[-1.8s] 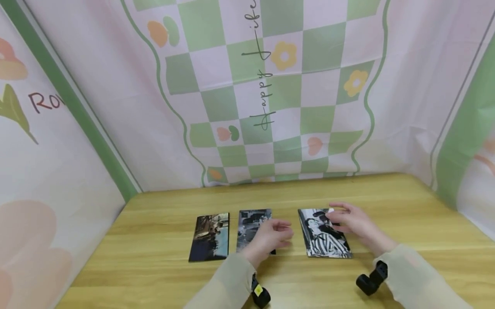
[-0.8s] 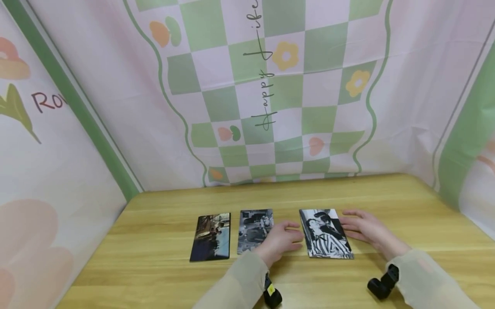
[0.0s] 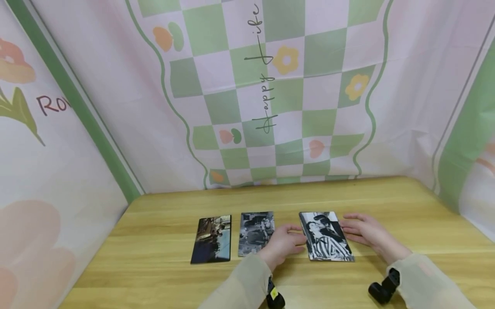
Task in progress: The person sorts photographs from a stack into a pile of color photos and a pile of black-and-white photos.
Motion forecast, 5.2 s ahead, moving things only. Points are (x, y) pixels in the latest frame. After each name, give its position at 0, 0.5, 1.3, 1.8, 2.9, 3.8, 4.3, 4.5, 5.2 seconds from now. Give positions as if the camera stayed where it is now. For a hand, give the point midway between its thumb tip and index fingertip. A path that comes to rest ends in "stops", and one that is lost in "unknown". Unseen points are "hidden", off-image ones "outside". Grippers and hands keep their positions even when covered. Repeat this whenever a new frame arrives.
black-and-white photo of a couple with striped clothing: (326, 236) (327, 235) (326, 231) (321, 232) (293, 237) (264, 232) (258, 233) stops
left hand: (316, 235) (315, 234) (315, 232) (312, 232) (283, 239) (256, 234) stops
right hand: (355, 219) (355, 219) (353, 222) (347, 223) (318, 225) (290, 222) (284, 225) stops

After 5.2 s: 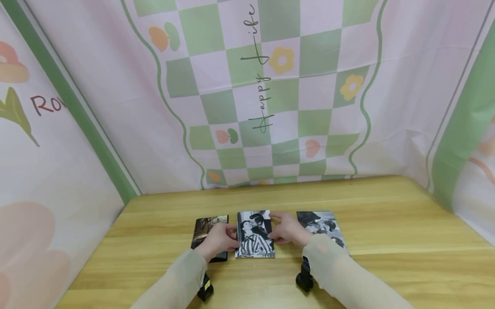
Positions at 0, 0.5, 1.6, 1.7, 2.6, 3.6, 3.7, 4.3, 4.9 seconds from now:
left hand: (250, 236) (250, 236) (250, 232) (252, 230) (284, 226) (309, 234) (310, 235) (315, 237) (315, 238)
right hand: (280, 226) (280, 226) (279, 223) (280, 222) (322, 210) (350, 220) (350, 221) (351, 225) (352, 225)

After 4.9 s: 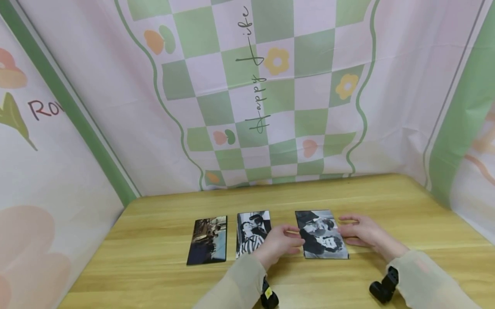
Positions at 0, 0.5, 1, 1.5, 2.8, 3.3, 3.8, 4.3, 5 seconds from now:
black-and-white photo of two faces: (321, 234) (321, 234) (319, 232) (310, 231) (264, 232) (256, 234) stops
left hand: (313, 237) (313, 236) (311, 235) (304, 234) (260, 236) (252, 237) stops
right hand: (350, 224) (350, 224) (344, 226) (335, 225) (288, 224) (280, 228) stops

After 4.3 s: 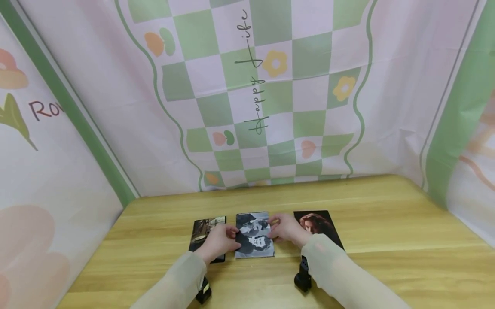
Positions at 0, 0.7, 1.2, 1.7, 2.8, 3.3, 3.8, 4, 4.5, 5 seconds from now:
left hand: (251, 239) (251, 239) (250, 237) (253, 235) (288, 226) (303, 230) (308, 232) (309, 232) (311, 235) (312, 236)
right hand: (278, 231) (277, 229) (278, 227) (279, 225) (314, 213) (336, 215) (342, 221) stops

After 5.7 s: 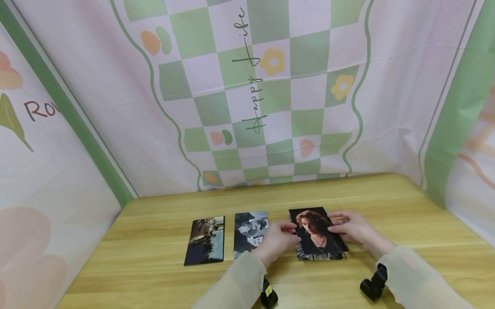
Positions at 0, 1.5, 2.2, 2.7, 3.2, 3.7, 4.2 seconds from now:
dark color portrait photo: (315, 231) (288, 234) (266, 235) (249, 236) (222, 238) (207, 238) (205, 241)
left hand: (309, 234) (284, 235) (259, 236) (242, 237) (215, 239) (202, 241) (201, 244)
right hand: (339, 222) (309, 226) (288, 226) (275, 228) (247, 230) (232, 231) (228, 235)

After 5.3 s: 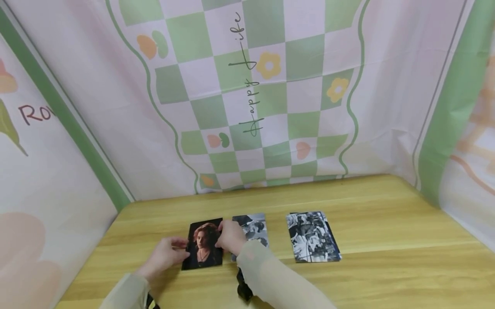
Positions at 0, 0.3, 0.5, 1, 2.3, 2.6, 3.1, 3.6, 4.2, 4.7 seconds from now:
left hand: (199, 249) (199, 250) (200, 250) (199, 249) (233, 227) (252, 225) (280, 227) (292, 233) (301, 236) (305, 239)
right hand: (227, 238) (228, 238) (227, 238) (228, 238) (269, 210) (294, 206) (324, 214) (335, 222) (337, 226) (338, 227)

